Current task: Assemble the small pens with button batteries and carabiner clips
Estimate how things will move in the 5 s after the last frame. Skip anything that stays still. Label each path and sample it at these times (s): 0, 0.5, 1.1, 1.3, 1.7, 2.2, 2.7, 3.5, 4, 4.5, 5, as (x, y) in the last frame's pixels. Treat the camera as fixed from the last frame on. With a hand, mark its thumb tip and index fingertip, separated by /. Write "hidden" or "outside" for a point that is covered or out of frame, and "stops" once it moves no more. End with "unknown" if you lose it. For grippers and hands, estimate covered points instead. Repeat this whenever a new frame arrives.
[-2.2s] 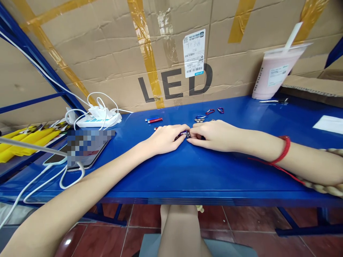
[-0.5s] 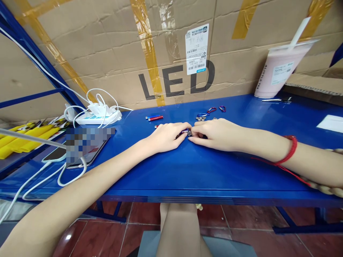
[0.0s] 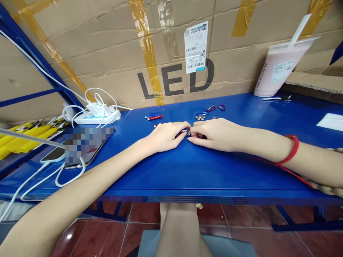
right hand: (190, 138)/(200, 141) (191, 138)/(200, 141) (190, 138)/(200, 141) (190, 138)/(200, 141) (191, 138)/(198, 141) (192, 138)/(196, 141) (192, 139)/(197, 142) (192, 140)/(199, 143) (189, 140)/(200, 143) (187, 134)/(192, 135) (186, 133)/(189, 131)

